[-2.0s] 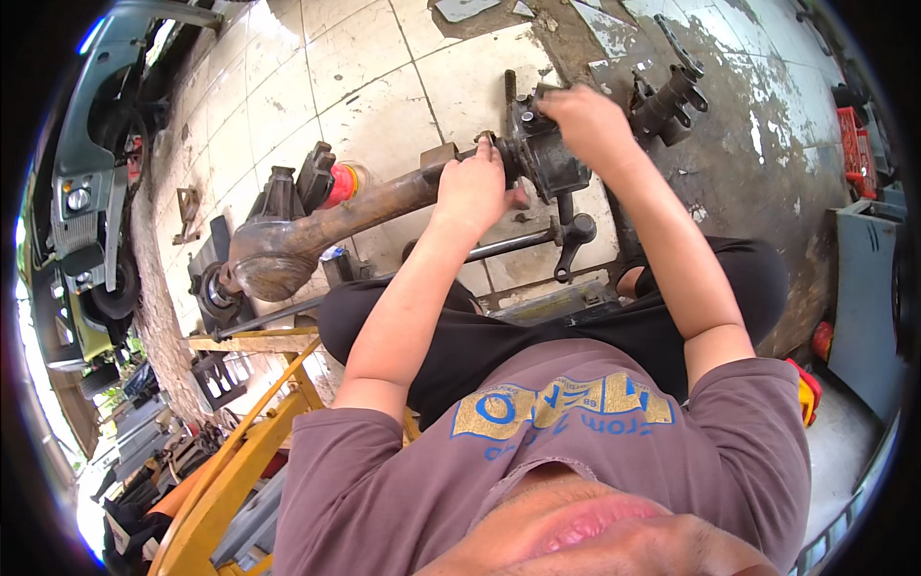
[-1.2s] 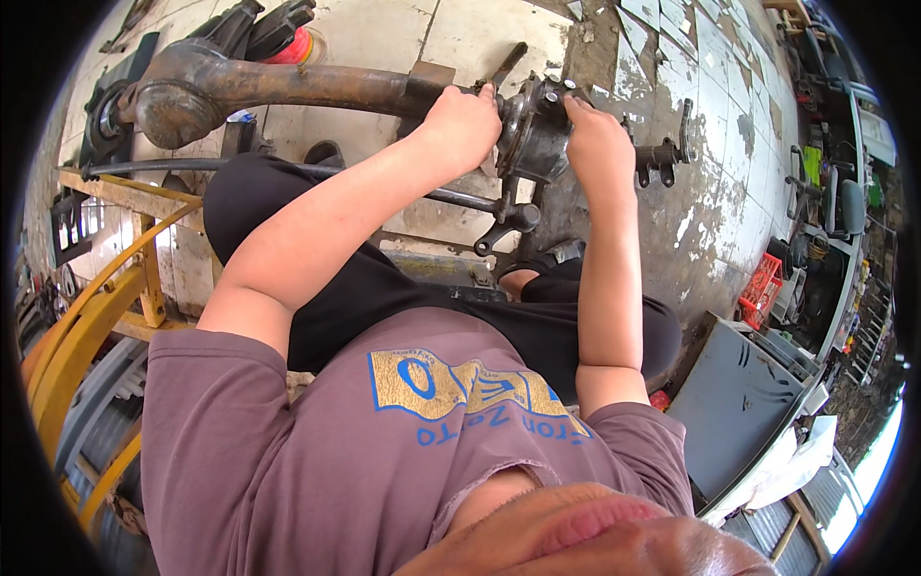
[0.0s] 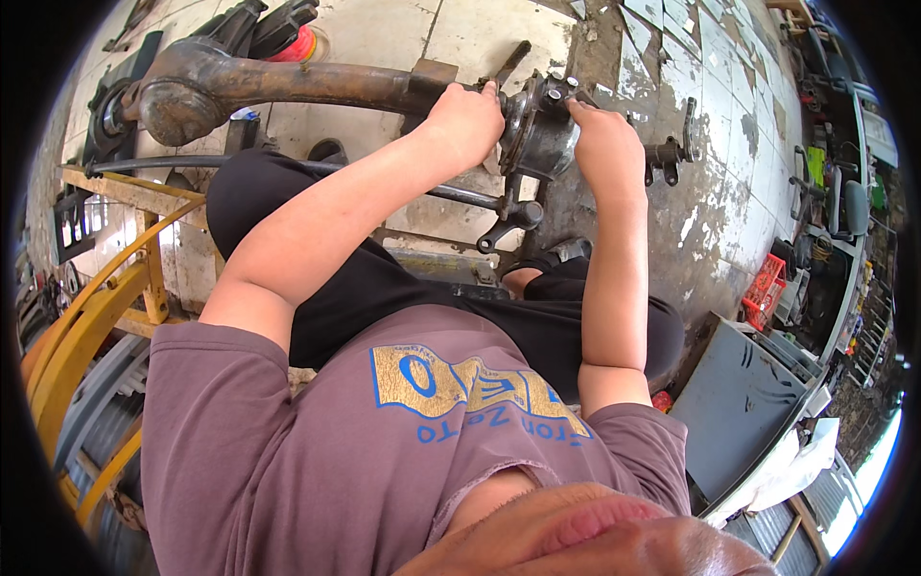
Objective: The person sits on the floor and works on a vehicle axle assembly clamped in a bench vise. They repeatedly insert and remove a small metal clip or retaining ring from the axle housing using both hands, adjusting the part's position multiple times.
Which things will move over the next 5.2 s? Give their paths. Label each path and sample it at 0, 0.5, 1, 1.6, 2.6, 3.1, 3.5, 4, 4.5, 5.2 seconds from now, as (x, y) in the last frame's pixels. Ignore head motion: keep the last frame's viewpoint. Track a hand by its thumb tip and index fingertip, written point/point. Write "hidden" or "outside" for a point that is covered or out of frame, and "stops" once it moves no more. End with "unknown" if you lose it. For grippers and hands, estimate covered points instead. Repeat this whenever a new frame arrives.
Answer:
dark folded piece of sandpaper: (583, 101) (587, 93) (583, 96) (584, 96) (581, 95) (581, 103) (582, 102) (580, 96) (619, 93) (582, 95)
right hand: (585, 119)/(577, 105) (586, 114)/(571, 88) (594, 124)/(575, 97) (586, 113)/(573, 96) (585, 116)/(568, 89) (590, 123)/(572, 103) (589, 123)/(572, 104) (584, 121)/(570, 103) (629, 113)/(619, 89) (570, 124)/(570, 95)

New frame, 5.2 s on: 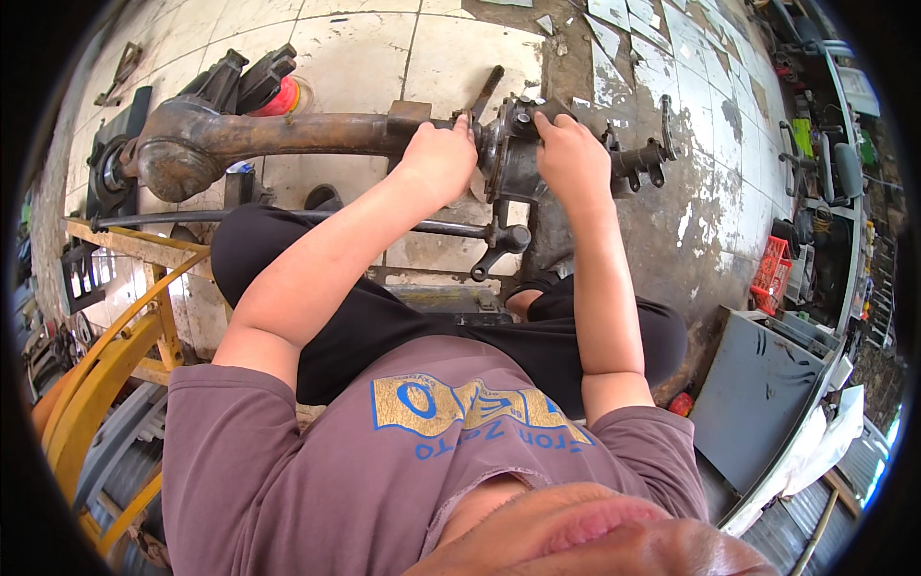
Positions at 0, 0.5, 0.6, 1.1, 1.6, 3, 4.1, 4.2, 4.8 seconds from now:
dark folded piece of sandpaper: (551, 112) (549, 109) (558, 115) (558, 115) (556, 113) (558, 110) (561, 115) (560, 113) (563, 133)
right hand: (544, 143)/(540, 115) (545, 141)/(537, 114) (550, 142)/(540, 116) (552, 142)/(542, 121) (554, 139)/(542, 117) (558, 139)/(544, 113) (559, 142)/(545, 115) (558, 139)/(545, 111) (560, 149)/(555, 149)

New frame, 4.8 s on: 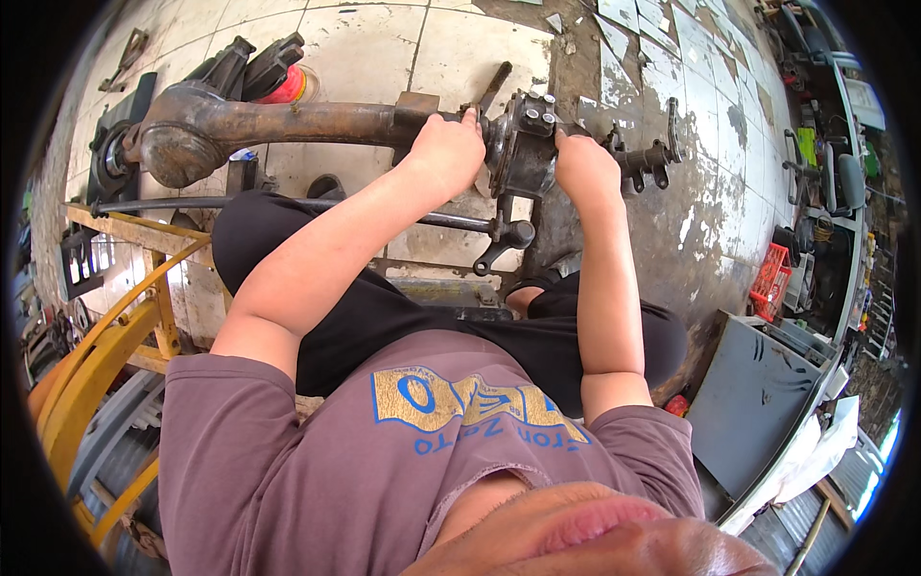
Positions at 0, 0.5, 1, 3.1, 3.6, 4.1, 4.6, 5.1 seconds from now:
dark folded piece of sandpaper: (570, 131) (564, 115) (563, 110) (566, 115) (564, 114) (563, 110) (562, 114) (570, 128)
right hand: (567, 147)/(562, 147) (560, 148)/(550, 117) (558, 134)/(546, 110) (564, 144)/(549, 115) (561, 139)/(545, 115) (563, 137)/(546, 109) (566, 141)/(550, 115) (564, 140)/(565, 152)

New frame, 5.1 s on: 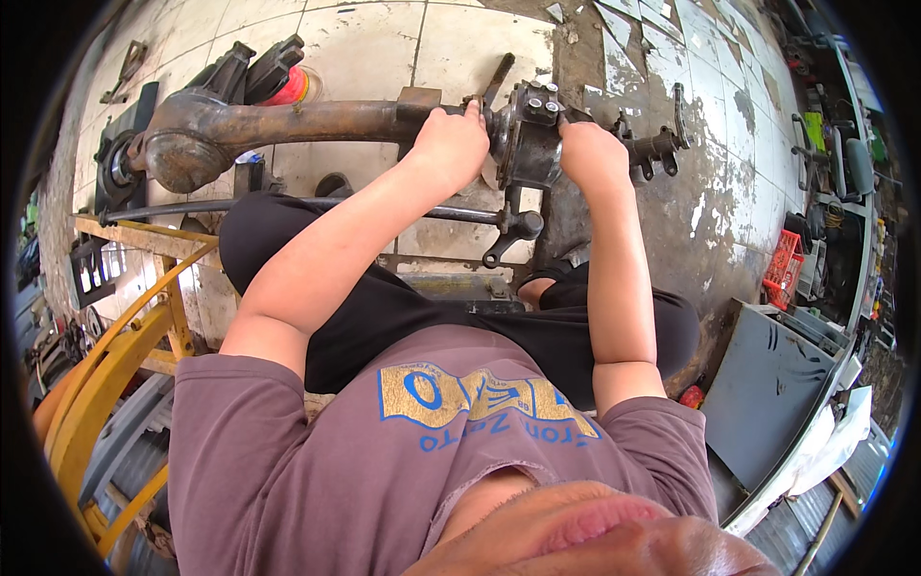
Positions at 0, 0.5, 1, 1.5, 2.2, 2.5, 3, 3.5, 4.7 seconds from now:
dark folded piece of sandpaper: (574, 118) (557, 155) (515, 104) (523, 81) (556, 77) (512, 89) (551, 124) (580, 117) (575, 112)
left hand: (465, 148)/(474, 119) (492, 159)/(500, 114) (519, 119)/(514, 92) (499, 75)/(487, 52) (510, 93)/(507, 70) (511, 106)/(507, 83) (522, 142)/(519, 111) (489, 155)/(492, 127) (476, 176)/(497, 143)
right hand: (569, 130)/(571, 142) (579, 179)/(555, 164) (536, 117)/(536, 105) (532, 91)/(538, 39) (529, 116)/(527, 57) (516, 110)/(514, 102) (560, 132)/(546, 113) (587, 128)/(570, 112) (585, 127)/(568, 105)

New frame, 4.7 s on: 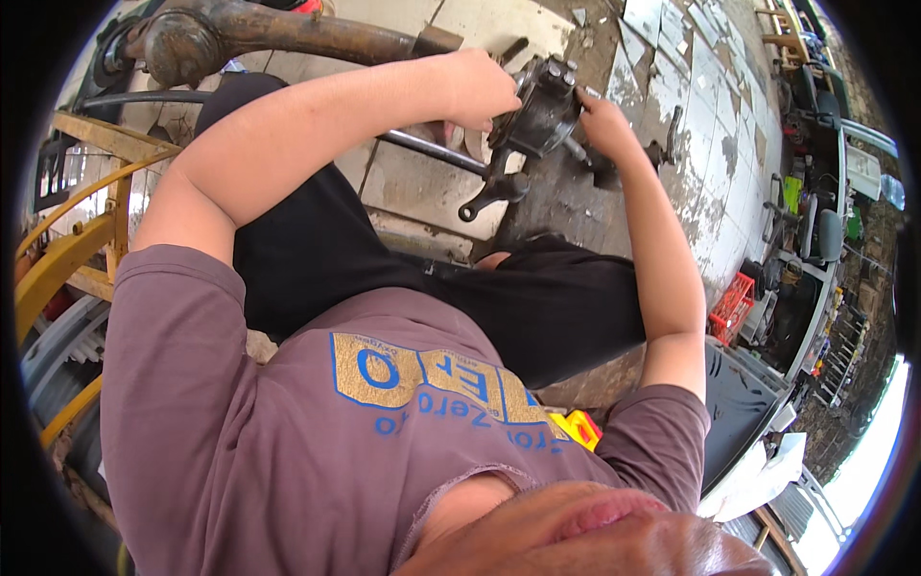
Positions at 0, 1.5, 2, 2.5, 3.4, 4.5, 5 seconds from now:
left hand: (473, 126)/(501, 102) (466, 104)/(466, 87) (441, 72)/(434, 64) (450, 102)/(448, 75) (442, 148)/(452, 127) (436, 138)/(451, 132) (434, 141)/(451, 131)

